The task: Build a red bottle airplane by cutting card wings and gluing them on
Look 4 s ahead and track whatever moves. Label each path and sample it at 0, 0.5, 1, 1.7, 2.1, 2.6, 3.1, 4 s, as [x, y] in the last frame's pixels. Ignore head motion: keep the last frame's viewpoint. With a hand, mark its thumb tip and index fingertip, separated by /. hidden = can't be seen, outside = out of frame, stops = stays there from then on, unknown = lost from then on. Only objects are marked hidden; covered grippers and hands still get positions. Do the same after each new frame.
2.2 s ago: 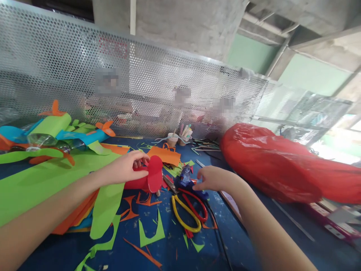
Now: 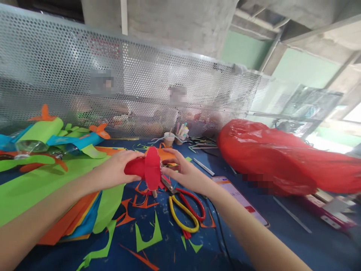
red bottle airplane with green wings: [141, 168] [141, 168] [141, 168] [128, 167] [126, 162] [143, 147] [142, 148] [148, 151]
left hand: [142, 175]/[145, 157] [142, 177]/[147, 157] [143, 177]/[145, 153] [134, 143]/[139, 149] [130, 140]/[133, 144] [140, 151]/[143, 152] [143, 160]/[144, 152] [138, 148]/[144, 154]
right hand: [163, 168]/[163, 149] [154, 180]/[159, 147] [157, 169]/[158, 147] [142, 203]/[144, 171] [138, 192]/[152, 173] [164, 156]/[164, 158] [167, 155]/[163, 158] [172, 149]/[167, 157]

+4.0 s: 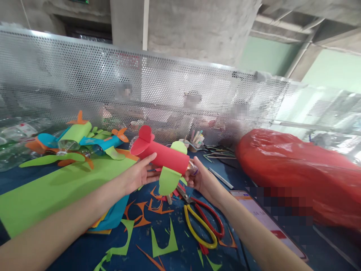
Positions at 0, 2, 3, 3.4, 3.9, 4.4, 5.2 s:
red bottle airplane with green wings: [166, 157] [149, 158] [147, 154] stops
small orange card sheet: hidden [180, 165] [186, 157] [167, 175] [153, 219] [154, 211] [156, 206]
left hand: [157, 154]/[161, 160] [133, 152]/[133, 148] [122, 145]/[126, 142] [145, 151]/[156, 158] [144, 240]/[143, 214] [133, 228]/[141, 219] [136, 224]/[141, 213]
right hand: [190, 158]/[184, 165] [193, 171]/[191, 171] [209, 156]/[208, 149] [189, 183]/[186, 182] [180, 237]/[172, 240] [175, 224]/[173, 216] [175, 218]/[178, 217]

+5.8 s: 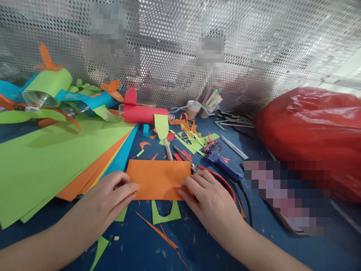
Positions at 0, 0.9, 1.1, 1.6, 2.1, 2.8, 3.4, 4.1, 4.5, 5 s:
small orange card sheet: [159, 180] [159, 180] [159, 180] [159, 180] [158, 181] [158, 181] [153, 183] [162, 184] [158, 204] [161, 208]
left hand: [130, 194]/[138, 194] [130, 197]/[151, 201] [125, 198]/[142, 204] [124, 198]/[122, 210] [118, 191]/[119, 202] [135, 204]/[139, 176] [131, 200]/[133, 180] [128, 193]/[146, 168] [140, 201]/[150, 180] [143, 209]/[154, 196]
right hand: [183, 187]/[184, 192] [181, 200]/[164, 199] [186, 202]/[176, 204] [197, 201]/[189, 203] [197, 202]/[195, 207] [183, 198]/[178, 175] [194, 193]/[187, 193] [195, 181]/[201, 187] [192, 203]/[185, 199] [185, 194]/[192, 196]

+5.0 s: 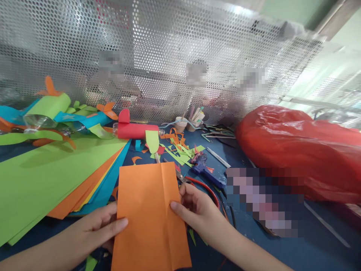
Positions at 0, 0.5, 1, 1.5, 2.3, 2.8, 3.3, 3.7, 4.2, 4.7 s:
small orange card sheet: [149, 217] [149, 220] [150, 218] [146, 212] [142, 198] [138, 140] [139, 131] [138, 131] [146, 142] [148, 139]
scissors with yellow and red handles: [190, 183] [190, 183] [190, 183] [188, 189] [194, 184] [194, 187] [194, 191] [201, 186] [194, 198] [194, 196]
left hand: [132, 218]/[143, 207] [135, 221]/[144, 201] [133, 219]/[145, 205] [130, 209]/[140, 199] [128, 196]/[136, 187] [128, 150]/[134, 141] [134, 143]/[136, 133] [128, 138]/[130, 127] [133, 141]/[127, 123] [135, 141]/[138, 129]
right hand: [170, 201]/[178, 204] [169, 202]/[178, 206] [171, 199]/[179, 205] [185, 195]/[191, 197] [185, 192]/[196, 198] unknown

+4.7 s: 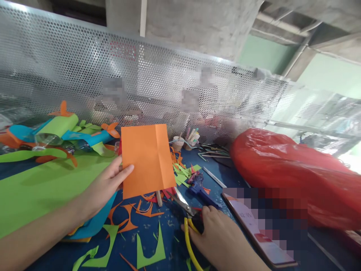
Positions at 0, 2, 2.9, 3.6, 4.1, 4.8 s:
left hand: [135, 162]/[138, 150] [138, 168]/[141, 160] stops

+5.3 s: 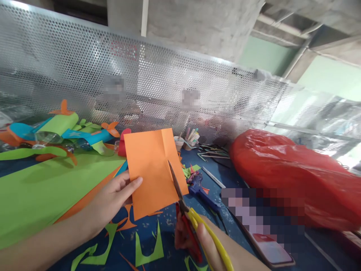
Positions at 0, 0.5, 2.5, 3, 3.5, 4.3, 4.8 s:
small orange card sheet: [154, 170] [156, 175] [156, 185] [157, 188] [157, 189] [153, 191] [154, 193]
left hand: [145, 175]/[150, 170] [149, 180]/[154, 174] [151, 183]/[156, 182] [154, 188]/[160, 186] [156, 189]/[153, 201] [150, 184]/[155, 182] unknown

